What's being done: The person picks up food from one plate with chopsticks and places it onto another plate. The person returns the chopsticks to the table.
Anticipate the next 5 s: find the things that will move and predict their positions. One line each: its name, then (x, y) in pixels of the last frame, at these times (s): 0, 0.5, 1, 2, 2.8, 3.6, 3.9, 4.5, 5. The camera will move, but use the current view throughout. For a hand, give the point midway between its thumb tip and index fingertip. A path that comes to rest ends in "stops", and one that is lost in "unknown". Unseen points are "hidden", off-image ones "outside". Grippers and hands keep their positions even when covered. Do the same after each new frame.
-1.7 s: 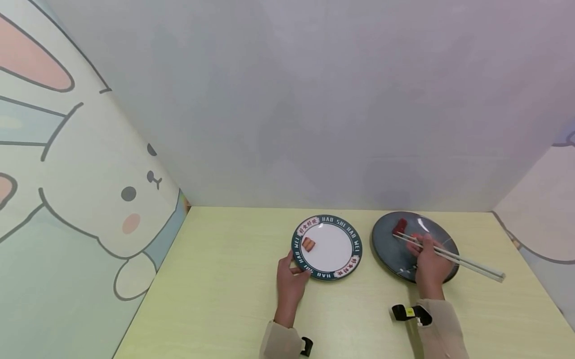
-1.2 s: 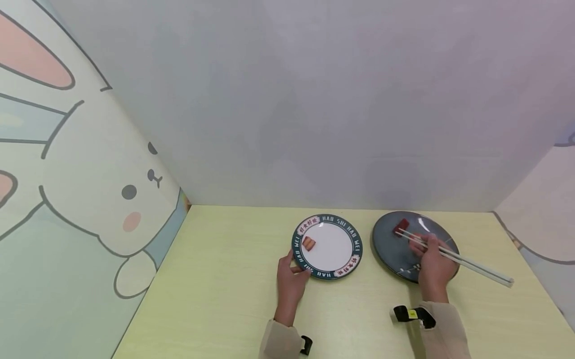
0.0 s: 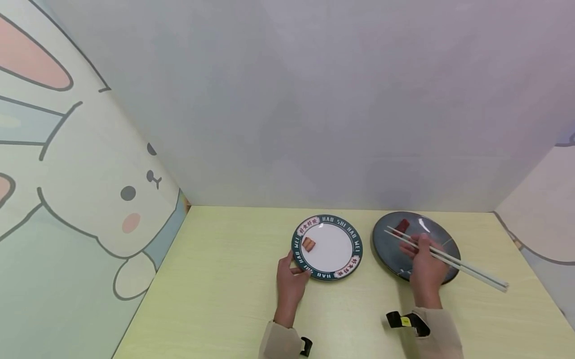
pair of pale green chopsticks: (446, 258) (435, 258) (428, 259) (407, 259) (395, 258) (385, 257) (379, 256) (368, 256) (357, 257)
right hand: (421, 235) (412, 236) (404, 237) (382, 240) (372, 241) (362, 244) (357, 244) (344, 246) (333, 248)

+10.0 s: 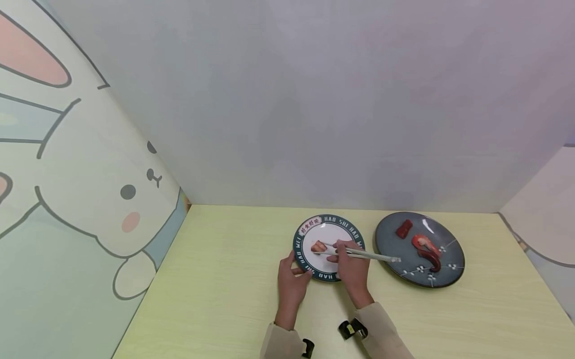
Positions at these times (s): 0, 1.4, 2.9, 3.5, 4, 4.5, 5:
pair of pale green chopsticks: (358, 253) (377, 257) (405, 266) (421, 269) (434, 272) (447, 276) (458, 280)
striped pork belly piece: (318, 247) (328, 245) (350, 244) (364, 242) (375, 242) (387, 243) (396, 246)
right hand: (337, 246) (359, 247) (385, 249) (402, 249) (419, 251) (430, 252) (439, 255)

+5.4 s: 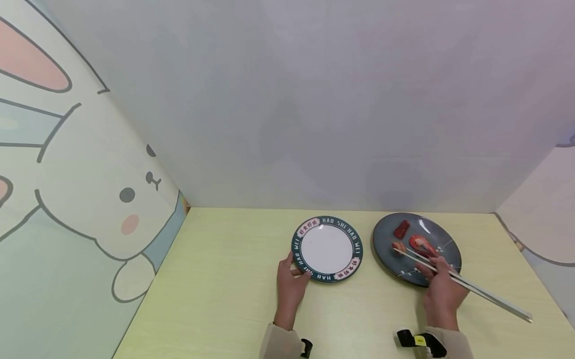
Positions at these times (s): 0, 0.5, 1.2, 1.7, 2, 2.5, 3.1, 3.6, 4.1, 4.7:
pair of pale green chopsticks: (461, 282) (465, 285) (465, 284) (462, 283) (461, 284) (468, 289) (450, 288) (440, 286) (429, 288) (409, 291)
right hand: (442, 257) (446, 259) (444, 259) (439, 259) (437, 260) (442, 259) (424, 260) (411, 263) (397, 269) (384, 275)

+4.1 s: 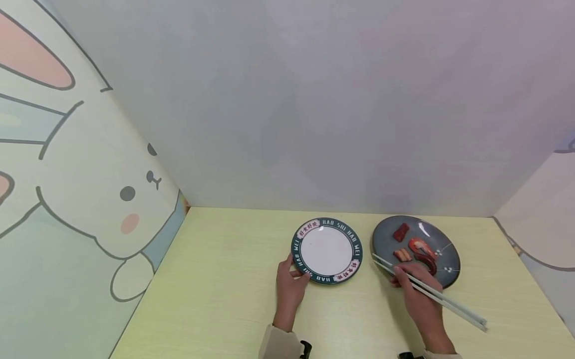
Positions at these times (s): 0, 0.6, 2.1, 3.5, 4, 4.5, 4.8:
pair of pale green chopsticks: (429, 290) (409, 293) (393, 312) (375, 314) (372, 314) stops
right hand: (397, 271) (384, 277) (376, 292) (374, 311) (374, 313) (370, 313) (377, 315)

